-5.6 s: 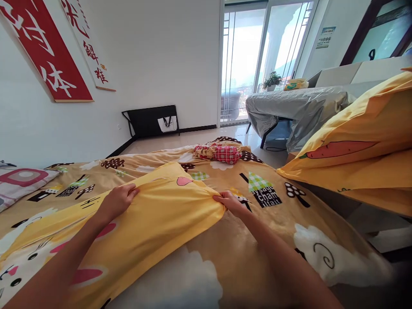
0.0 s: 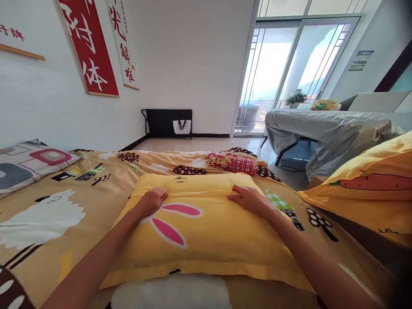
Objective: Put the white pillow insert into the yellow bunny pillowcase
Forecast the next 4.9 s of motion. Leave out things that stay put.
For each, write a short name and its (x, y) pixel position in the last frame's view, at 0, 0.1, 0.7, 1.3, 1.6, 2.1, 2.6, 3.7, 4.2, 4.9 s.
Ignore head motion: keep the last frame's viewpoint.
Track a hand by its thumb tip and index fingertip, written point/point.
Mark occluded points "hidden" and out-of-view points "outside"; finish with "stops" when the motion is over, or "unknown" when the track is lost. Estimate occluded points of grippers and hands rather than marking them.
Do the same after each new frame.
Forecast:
yellow bunny pillowcase with pillow inside: (203, 225) (202, 224) (202, 231) (201, 229) (200, 229) (199, 231) (198, 231) (202, 231) (198, 229) (199, 227)
left hand: (168, 194)/(163, 201) (167, 188)/(164, 196) (170, 196)/(153, 202) (169, 198)/(170, 200) (167, 206)/(169, 207) (159, 201)/(162, 203) (143, 200)/(146, 203) (158, 205)/(166, 204) (252, 206)/(252, 210) (254, 207)/(252, 209)
right hand: (229, 196)/(232, 194) (230, 193)/(237, 198) (236, 200)/(246, 208) (226, 199)/(226, 203) (235, 209)/(228, 208) (248, 222)/(237, 212) (251, 210)/(244, 209) (262, 215)/(251, 209) (264, 216)/(254, 212) (263, 215)/(254, 212)

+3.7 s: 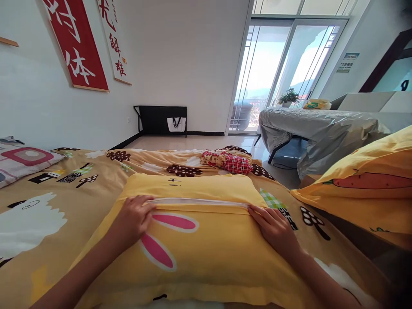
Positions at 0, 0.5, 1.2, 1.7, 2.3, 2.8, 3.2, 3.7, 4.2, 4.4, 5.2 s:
yellow bunny pillowcase with pillow inside: (194, 237) (191, 234) (192, 232) (194, 232) (196, 232) (194, 234) (197, 234) (197, 232) (194, 231) stops
left hand: (147, 210)/(156, 209) (247, 207)/(247, 212) (249, 209)/(247, 210) (249, 203)/(245, 206) (217, 197)/(215, 199) (206, 198)/(205, 200) (183, 195)/(183, 200) (153, 198)/(151, 204) (135, 198)/(134, 204) (130, 198)/(130, 202) (121, 201)/(124, 202)
right hand: (257, 217)/(247, 211) (260, 219)/(249, 214) (259, 218)/(249, 214) (260, 207)/(254, 202) (252, 204)/(248, 200) (228, 204)/(226, 208) (199, 203)/(196, 202) (192, 210)/(191, 213) (159, 214)/(154, 204) (143, 225)/(147, 209) (127, 222)/(132, 212)

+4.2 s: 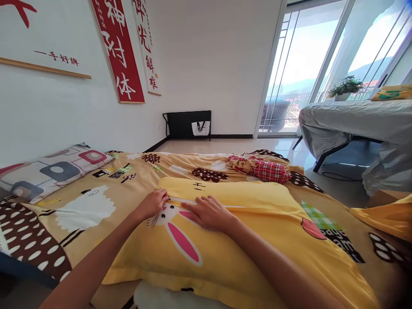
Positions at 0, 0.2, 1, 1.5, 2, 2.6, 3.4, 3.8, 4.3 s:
left hand: (167, 196)/(166, 202) (163, 195)/(163, 200) (156, 197)/(157, 199) (150, 197)/(152, 199) (169, 208)/(177, 206) (160, 192)/(155, 193) (163, 201)/(159, 203) (160, 200)/(156, 203) (185, 201)/(184, 191)
right hand: (188, 214)/(183, 204) (174, 221)/(177, 208) (161, 217)/(164, 208) (176, 217)/(179, 215) (259, 218)/(258, 221) (288, 204)/(294, 214) (277, 203)/(283, 211) (291, 206)/(288, 201) (242, 202)/(245, 191)

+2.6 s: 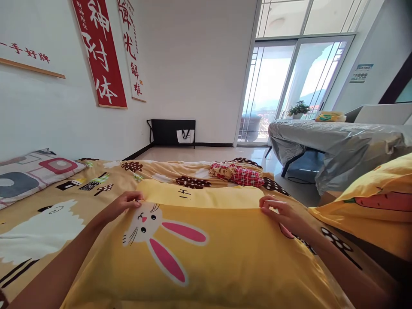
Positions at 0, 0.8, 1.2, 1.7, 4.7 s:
yellow bunny pillowcase with pillow inside: (203, 245) (201, 250) (200, 252) (202, 251) (203, 225)
left hand: (140, 204)/(136, 206) (144, 213)/(140, 217) (140, 213)/(136, 217) (168, 212)/(167, 201) (120, 230)/(119, 241)
right hand: (261, 209)/(266, 217) (253, 208)/(257, 215) (264, 210)/(262, 205) (223, 209)/(226, 197) (284, 248)/(277, 244)

